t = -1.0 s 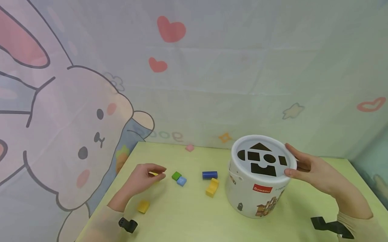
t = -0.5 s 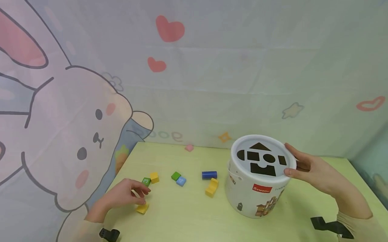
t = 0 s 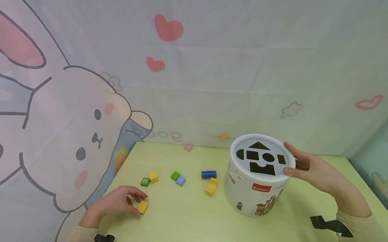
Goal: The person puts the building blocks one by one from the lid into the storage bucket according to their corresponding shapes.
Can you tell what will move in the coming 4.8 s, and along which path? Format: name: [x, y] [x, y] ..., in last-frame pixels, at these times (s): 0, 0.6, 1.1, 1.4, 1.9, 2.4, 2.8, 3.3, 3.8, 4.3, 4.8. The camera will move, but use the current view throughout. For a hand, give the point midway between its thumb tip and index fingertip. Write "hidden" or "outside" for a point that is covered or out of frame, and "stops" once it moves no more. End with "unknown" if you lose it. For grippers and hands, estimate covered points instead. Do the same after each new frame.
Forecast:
yellow half-round block: [142, 207] [142, 208] [143, 207] [148, 201] [176, 177] [208, 159] [228, 152] [240, 150] [239, 150] hidden hidden
left hand: [146, 200] [145, 203] [146, 202] [151, 195] [176, 174] [208, 157] [226, 149] [238, 148] stops

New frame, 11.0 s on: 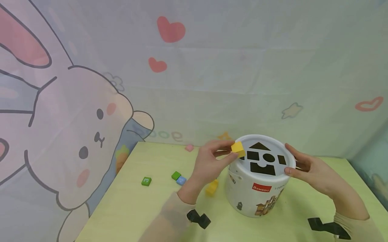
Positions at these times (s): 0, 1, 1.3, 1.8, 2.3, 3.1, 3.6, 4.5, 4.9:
yellow cube block: [238, 150] [253, 152] [253, 153] hidden hidden hidden hidden hidden hidden
left hand: [232, 148] [247, 150] [247, 151] [246, 151] [246, 151] [246, 151] [223, 147] [157, 173] [148, 176]

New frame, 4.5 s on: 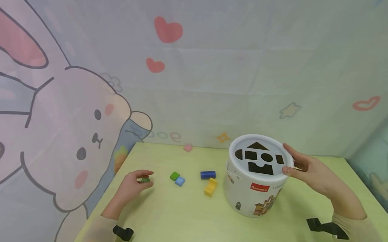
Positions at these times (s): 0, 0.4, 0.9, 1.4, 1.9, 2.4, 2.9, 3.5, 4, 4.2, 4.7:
green square block with white print: [145, 181] [145, 181] [145, 181] [145, 182] [146, 182] [149, 175] [159, 169] [177, 168] [187, 160] [193, 157] [215, 146]
left hand: [155, 174] [147, 176] [147, 177] [147, 178] [148, 178] [150, 171] [160, 166] [177, 164] [186, 158] [190, 155] [210, 145]

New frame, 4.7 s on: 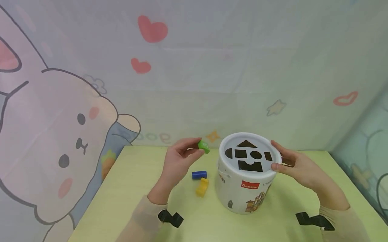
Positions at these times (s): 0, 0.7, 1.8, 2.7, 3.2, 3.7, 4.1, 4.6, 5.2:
green square block with white print: [204, 147] [237, 149] [266, 150] [269, 152] hidden hidden hidden hidden hidden
left hand: [200, 145] [233, 148] [261, 149] [265, 150] [265, 150] [265, 150] [265, 145] [251, 144] [210, 147]

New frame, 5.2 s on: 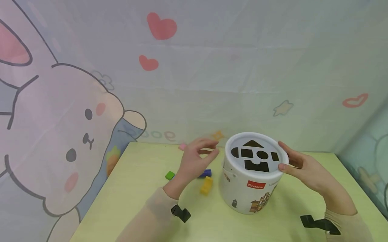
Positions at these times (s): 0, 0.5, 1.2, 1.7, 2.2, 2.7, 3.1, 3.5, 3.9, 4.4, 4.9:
plain green square block: [170, 175] [170, 175] [170, 175] [171, 175] [171, 176] [170, 176] [170, 177] [169, 175] [175, 170] [190, 161] [212, 154]
left hand: [216, 146] [185, 165] [168, 168] [170, 171] [170, 172] [169, 172] [169, 173] [170, 170] [174, 166] [188, 157] [208, 151]

